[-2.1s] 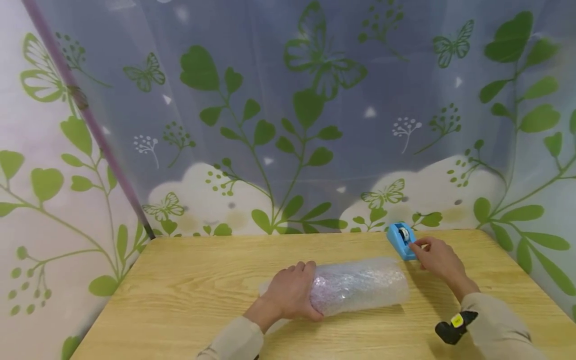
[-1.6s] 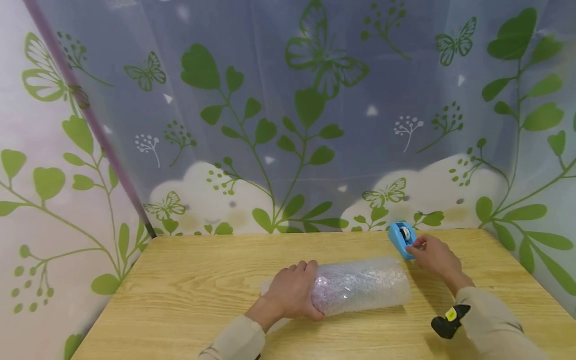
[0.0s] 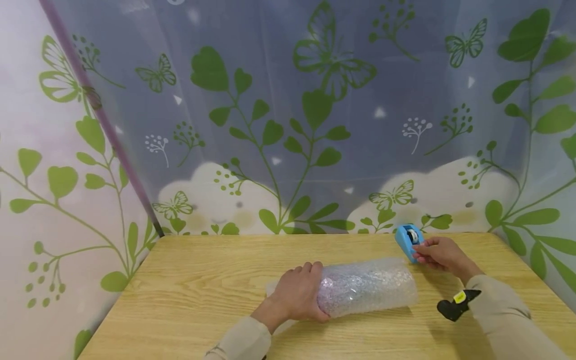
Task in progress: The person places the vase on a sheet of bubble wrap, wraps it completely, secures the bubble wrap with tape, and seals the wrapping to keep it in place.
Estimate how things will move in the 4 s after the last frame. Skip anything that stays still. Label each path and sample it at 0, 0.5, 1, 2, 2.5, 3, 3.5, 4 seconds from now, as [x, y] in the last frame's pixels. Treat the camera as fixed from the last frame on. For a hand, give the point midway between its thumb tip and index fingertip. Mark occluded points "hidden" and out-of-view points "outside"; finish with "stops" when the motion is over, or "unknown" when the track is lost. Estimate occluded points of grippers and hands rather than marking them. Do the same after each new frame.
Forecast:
right hand: [410, 245] [410, 246] [418, 244] [422, 246] stops

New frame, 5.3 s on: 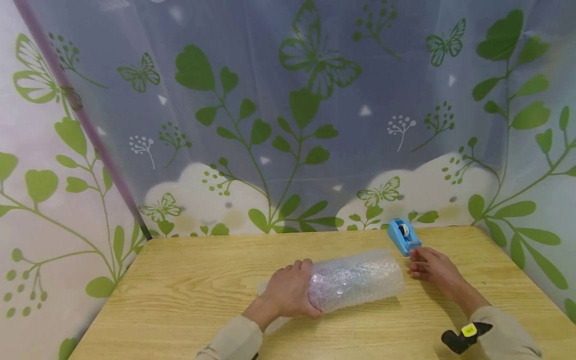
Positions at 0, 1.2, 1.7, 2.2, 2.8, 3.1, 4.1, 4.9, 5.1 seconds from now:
right hand: [407, 246] [371, 241] [335, 260] [324, 268] [323, 266] [323, 266] [331, 274] [325, 274] [325, 272]

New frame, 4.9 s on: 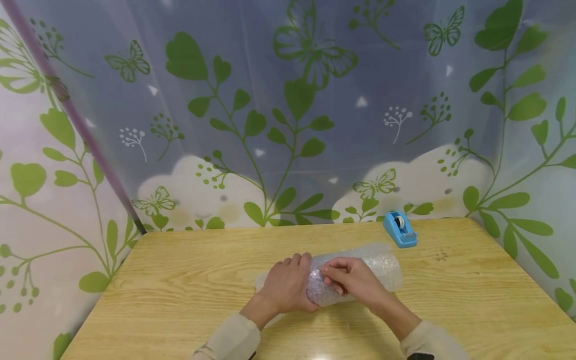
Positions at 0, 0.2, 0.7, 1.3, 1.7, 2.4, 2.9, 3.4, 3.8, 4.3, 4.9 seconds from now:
right hand: [321, 267] [320, 266] [321, 264] [328, 270] [329, 272] [328, 272] [330, 274] [331, 275] [331, 274] [336, 260] [328, 249]

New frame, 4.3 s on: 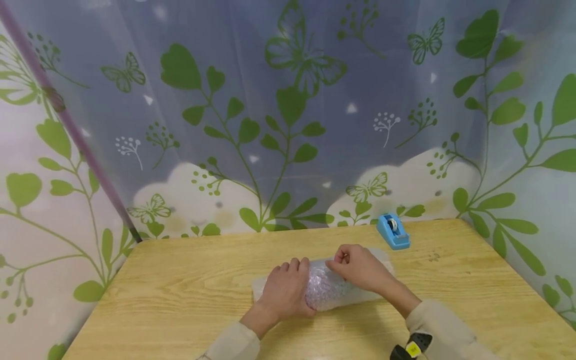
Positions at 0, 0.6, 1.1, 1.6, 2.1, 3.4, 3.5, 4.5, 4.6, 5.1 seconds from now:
bubble-wrapped vase: [323, 283] [324, 283] [323, 284] [323, 284] [322, 284] [322, 283] [323, 283] [313, 289] stops
left hand: [309, 283] [308, 282] [310, 282] [310, 282] [310, 282] [319, 276] [321, 273] [305, 266] stops
right hand: [330, 262] [322, 252] [322, 261] [323, 266] [320, 263] [340, 259] [339, 262] [331, 281] [330, 278] [324, 269]

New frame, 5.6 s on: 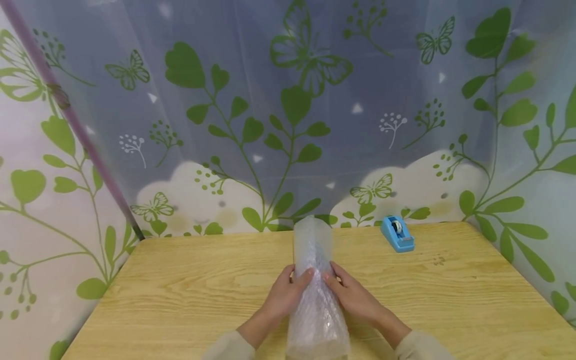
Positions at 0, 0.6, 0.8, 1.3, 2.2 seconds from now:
bubble-wrapped vase: [316, 288] [316, 282] [316, 280] stops
left hand: [304, 262] [302, 256] [303, 255] stops
right hand: [325, 262] [325, 256] [325, 254] [324, 252] [323, 249]

